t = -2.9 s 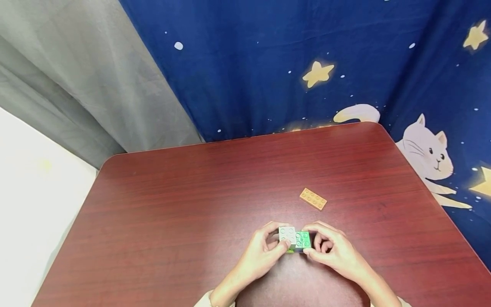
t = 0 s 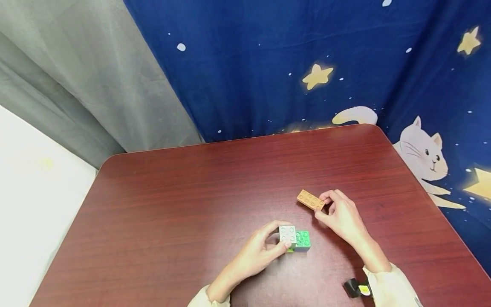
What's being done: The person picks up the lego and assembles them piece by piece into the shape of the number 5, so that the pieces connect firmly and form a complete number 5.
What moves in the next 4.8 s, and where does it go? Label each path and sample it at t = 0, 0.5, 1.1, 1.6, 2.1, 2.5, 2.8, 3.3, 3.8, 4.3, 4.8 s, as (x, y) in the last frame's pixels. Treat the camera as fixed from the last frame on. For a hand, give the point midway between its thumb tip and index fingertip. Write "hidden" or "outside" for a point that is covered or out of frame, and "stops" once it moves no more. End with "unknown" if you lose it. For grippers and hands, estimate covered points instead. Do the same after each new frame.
orange flat lego plate: (311, 201) (307, 201) (299, 226) (298, 229) stops
left hand: (290, 237) (287, 235) (280, 221) (278, 217) (283, 225) stops
right hand: (316, 208) (313, 208) (306, 231) (305, 232) (302, 235) stops

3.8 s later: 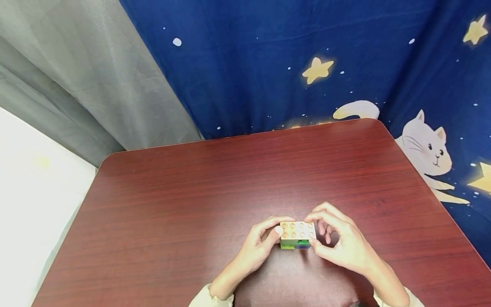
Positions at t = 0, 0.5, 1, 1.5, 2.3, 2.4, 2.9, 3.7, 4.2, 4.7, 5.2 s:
orange flat lego plate: (298, 230) (298, 231) (297, 231) (297, 231) (296, 232) (297, 233) (298, 233) (295, 220) (295, 210) (291, 198) (289, 192)
green, blue and lime lego assembly: (295, 243) (296, 243) (296, 243) (295, 244) (294, 246) (296, 246) (296, 246) (295, 237) (294, 231) (292, 223) (291, 218)
left hand: (285, 227) (285, 226) (285, 226) (285, 226) (273, 226) (270, 224) (265, 237) (274, 235) (277, 231) (275, 222) (275, 218)
right hand: (305, 234) (306, 234) (306, 235) (306, 235) (304, 235) (307, 235) (322, 249) (308, 239) (306, 233) (300, 221) (298, 216)

